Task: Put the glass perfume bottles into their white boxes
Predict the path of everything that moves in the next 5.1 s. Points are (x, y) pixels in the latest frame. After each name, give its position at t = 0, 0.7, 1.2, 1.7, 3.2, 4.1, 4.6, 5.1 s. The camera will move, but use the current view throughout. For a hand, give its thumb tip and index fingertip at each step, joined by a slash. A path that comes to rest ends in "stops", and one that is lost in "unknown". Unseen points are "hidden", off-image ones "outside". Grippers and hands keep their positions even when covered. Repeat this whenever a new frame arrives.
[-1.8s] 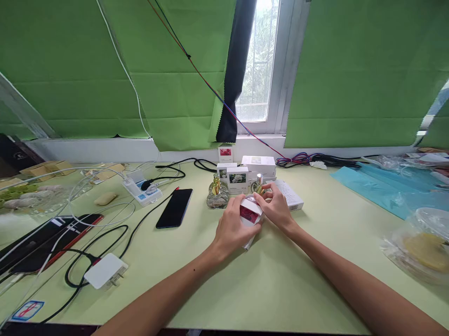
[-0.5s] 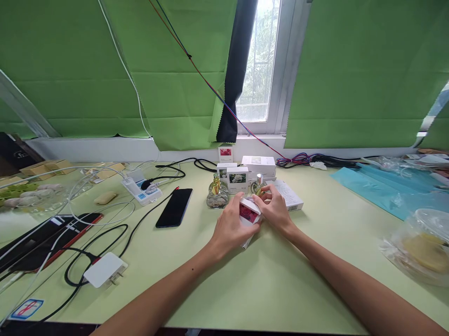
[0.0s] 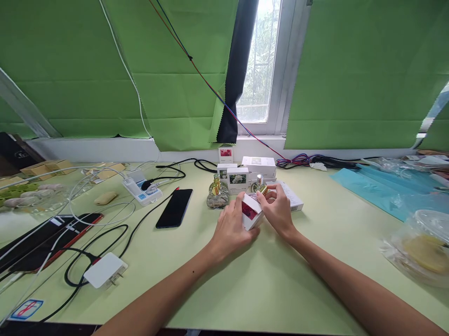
right hand: (257, 191)/(266, 190) (256, 194)/(259, 189) (259, 193)/(261, 192) (264, 190)/(263, 196) (262, 192)/(262, 199) (260, 193)/(260, 201) (258, 195)/(258, 203) (258, 197)/(256, 203)

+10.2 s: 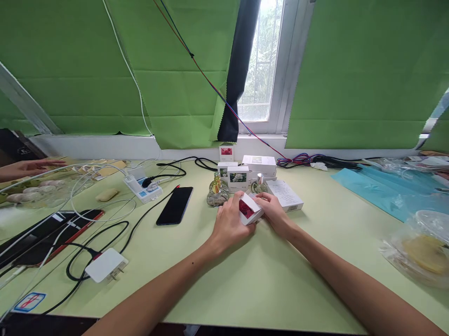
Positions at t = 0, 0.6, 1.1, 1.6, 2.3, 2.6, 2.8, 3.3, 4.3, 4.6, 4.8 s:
left hand: (250, 224)/(246, 198) (255, 219)/(244, 193) (253, 215)/(239, 188) (250, 216)/(238, 187) (258, 214)/(241, 184) (261, 214)/(241, 186) (262, 214)/(241, 186) (261, 214)/(241, 186) (258, 210)/(236, 183) (255, 208)/(236, 183) (254, 208)/(236, 184)
right hand: (251, 199)/(254, 201) (251, 191)/(250, 199) (245, 201)/(250, 187) (243, 207)/(248, 187) (252, 201)/(257, 183) (252, 200)/(259, 182) (253, 200)/(260, 183) (253, 200)/(259, 185) (254, 199)/(260, 184) (254, 196)/(260, 182) (254, 196)/(266, 181)

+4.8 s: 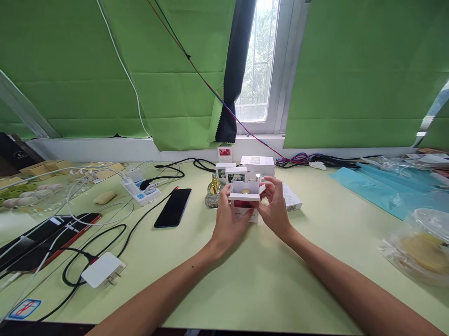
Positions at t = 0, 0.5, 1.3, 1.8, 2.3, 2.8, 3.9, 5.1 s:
left hand: (252, 209)/(234, 185) (251, 209)/(234, 185) (249, 210)/(237, 187) (248, 209)/(236, 186) (248, 209)/(236, 186) (249, 208)/(236, 188) (248, 208)/(236, 190) (248, 201)/(241, 192)
right hand: (252, 197)/(263, 181) (250, 197)/(265, 188) (250, 197)/(263, 187) (252, 197)/(256, 188) (252, 197)/(253, 190) (252, 197)/(253, 190) (252, 196)/(251, 193) (252, 197)/(250, 197)

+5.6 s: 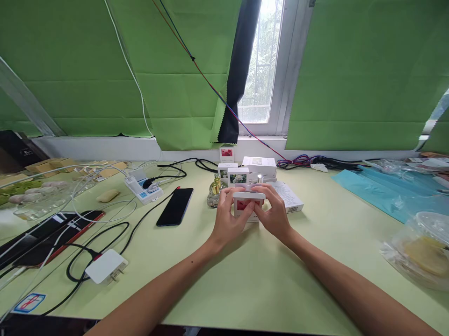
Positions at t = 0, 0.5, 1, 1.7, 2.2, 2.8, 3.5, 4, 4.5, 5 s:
white perfume box with red picture: (248, 205) (248, 205) (248, 205) (247, 205) (248, 206) (249, 206) (251, 206) (252, 210) (256, 211) (258, 213)
left hand: (252, 203)/(248, 194) (252, 202)/(236, 187) (252, 203)/(242, 189) (250, 202)/(248, 197) (246, 196)/(247, 196) (243, 196)/(249, 201) (248, 201)/(253, 203) (255, 207)/(255, 215) (257, 214)/(261, 214) (257, 219)/(264, 212)
right hand: (255, 201)/(251, 193) (256, 197)/(258, 192) (254, 197)/(255, 197) (254, 197)/(254, 198) (258, 193)/(257, 196) (261, 192)/(256, 186) (262, 189)/(255, 184) (257, 195)/(253, 187) (256, 199)/(250, 187) (255, 201)/(249, 188)

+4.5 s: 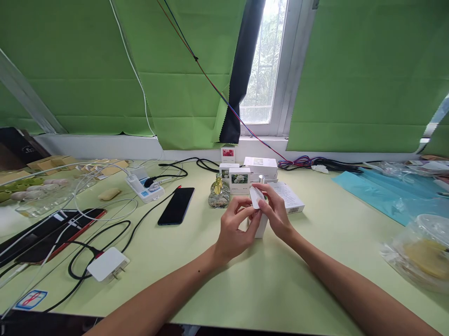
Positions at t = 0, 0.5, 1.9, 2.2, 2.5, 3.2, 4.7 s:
left hand: (259, 214)/(263, 214) (259, 219)/(266, 212) (247, 197)/(246, 199) (248, 195)/(247, 197) (248, 193)/(247, 198) (248, 194)/(244, 202) (249, 194)/(241, 200)
right hand: (258, 199)/(252, 187) (257, 201)/(251, 188) (262, 202)/(247, 194) stops

